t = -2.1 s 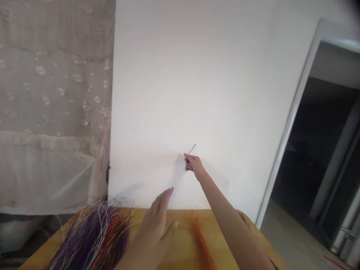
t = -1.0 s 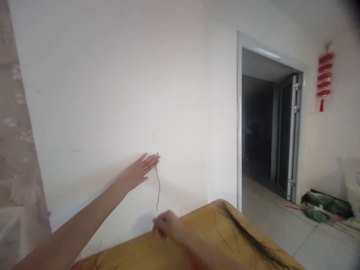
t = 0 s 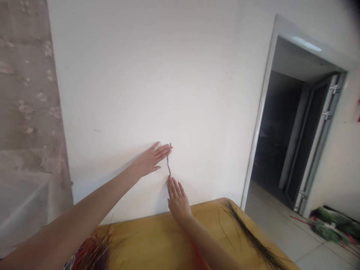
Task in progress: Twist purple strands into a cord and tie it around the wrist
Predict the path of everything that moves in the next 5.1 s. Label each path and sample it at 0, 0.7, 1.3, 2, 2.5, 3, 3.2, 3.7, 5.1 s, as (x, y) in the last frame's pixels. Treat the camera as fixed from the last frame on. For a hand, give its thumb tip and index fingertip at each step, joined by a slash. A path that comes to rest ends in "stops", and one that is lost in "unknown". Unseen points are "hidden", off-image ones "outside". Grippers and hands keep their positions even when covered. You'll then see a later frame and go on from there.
twisted purple cord: (168, 165) (169, 165) (169, 206) (144, 263) (145, 227) (123, 250) (119, 261) outside outside
left hand: (163, 165)/(174, 153) (161, 165)/(174, 154) (165, 203)/(166, 209) outside/(141, 251) (129, 244)/(138, 235) (117, 241)/(127, 239) (118, 239)/(124, 248) (135, 251)/(147, 235) (139, 262)/outside
right hand: (165, 197)/(164, 184) (172, 184)/(171, 182) (181, 209)/(176, 227) outside (150, 253)/(151, 269) outside (154, 253)/(148, 263) (154, 235)/(151, 233) (148, 247)/(136, 259)

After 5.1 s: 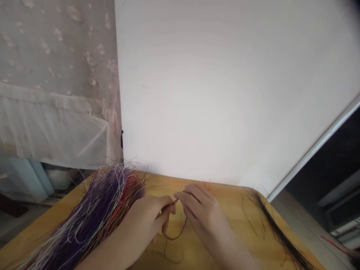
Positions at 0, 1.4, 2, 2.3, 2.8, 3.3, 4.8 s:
twisted purple cord: (175, 238) (209, 205) (189, 193) (187, 190) (190, 192) (170, 214) (180, 258)
left hand: (174, 206)/(174, 219) (181, 196)/(184, 194) (168, 192)/(167, 198) (161, 193)/(154, 207) (164, 203)/(191, 193) (164, 201)/(183, 176) (204, 251)/(225, 219)
right hand: (186, 198)/(175, 203) (214, 173)/(207, 177) (193, 189)/(192, 198) (210, 187)/(216, 200) (200, 192)/(199, 201) (176, 228)/(168, 233) outside/(185, 205)

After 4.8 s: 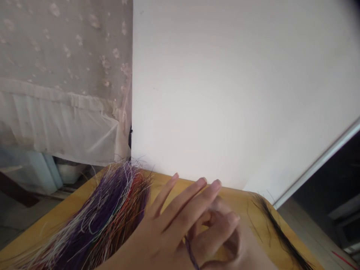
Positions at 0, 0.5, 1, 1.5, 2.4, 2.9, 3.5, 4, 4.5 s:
twisted purple cord: (190, 252) (196, 258) (196, 265) (199, 263) (185, 246) (209, 223) (207, 217) (203, 225) (202, 222)
left hand: (213, 247)/(235, 218) (203, 241)/(239, 231) (217, 260)/(237, 228) (205, 240)/(229, 225) (196, 231)/(212, 207) outside (204, 245)/(212, 219) (206, 249)/(230, 238) (197, 253)/(222, 230)

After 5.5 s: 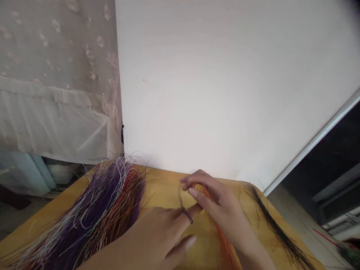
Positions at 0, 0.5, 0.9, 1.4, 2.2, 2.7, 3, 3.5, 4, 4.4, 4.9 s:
twisted purple cord: (183, 208) (178, 198) (185, 207) (184, 214) (187, 223) (185, 228) (183, 219) (181, 209) (182, 209) (176, 206) (179, 208)
left hand: (188, 234)/(205, 209) (181, 211)/(200, 192) (190, 230)/(209, 215) (198, 239)/(215, 222) (205, 263)/(220, 251) (205, 269)/(206, 263) (200, 238)/(210, 229) (190, 226)/(194, 223) (186, 224)/(191, 223) (175, 227)/(196, 202) (180, 232)/(195, 215)
right hand: (190, 190)/(182, 186) (193, 204)/(187, 203) (195, 237)/(186, 227) (188, 244)/(180, 233) (183, 233)/(179, 231) (180, 216)/(176, 227) (196, 181)/(184, 180) (184, 209)/(179, 207) (179, 206)/(174, 208) (195, 185)/(184, 190) (183, 201)/(177, 213)

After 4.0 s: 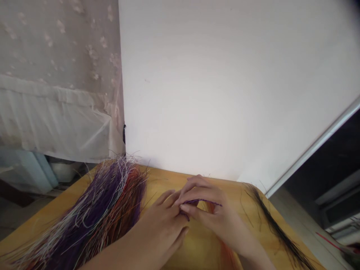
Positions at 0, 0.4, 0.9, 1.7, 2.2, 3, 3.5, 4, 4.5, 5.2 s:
twisted purple cord: (183, 209) (177, 206) (180, 209) (179, 199) (171, 194) (180, 209) (180, 214) (201, 187) (188, 197) (179, 196)
left hand: (187, 225)/(192, 224) (176, 227)/(197, 203) (181, 232)/(197, 216) (185, 231)/(201, 191) (175, 205)/(198, 179) (182, 234)/(207, 231) (184, 258)/(195, 241) (159, 201)/(180, 184) (176, 201)/(181, 201) (169, 187)/(166, 192)
right hand: (181, 207)/(176, 209) (197, 186)/(186, 191) (184, 202)/(179, 213) (209, 176)/(193, 180) (188, 207)/(180, 203) (183, 230)/(175, 218) (177, 239)/(173, 217) (200, 200)/(198, 187) (189, 209)/(185, 193) (185, 208)/(178, 191)

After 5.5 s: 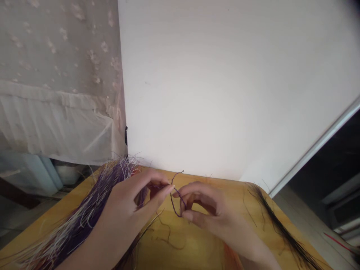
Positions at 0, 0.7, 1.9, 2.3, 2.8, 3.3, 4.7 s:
twisted purple cord: (178, 201) (184, 200) (181, 187) (183, 192) (185, 194) (183, 194) (180, 192)
left hand: (169, 185)/(168, 191) (173, 187)/(174, 194) (184, 189)/(187, 197) (181, 187)/(182, 204) (183, 191)/(183, 199) (176, 189)/(178, 189) (179, 186)/(178, 199)
right hand: (181, 214)/(177, 200) (185, 197)/(184, 204) (190, 190)/(175, 178) (187, 191)/(184, 177) (186, 193)/(184, 193) (185, 193)/(182, 197) (181, 188)/(182, 196)

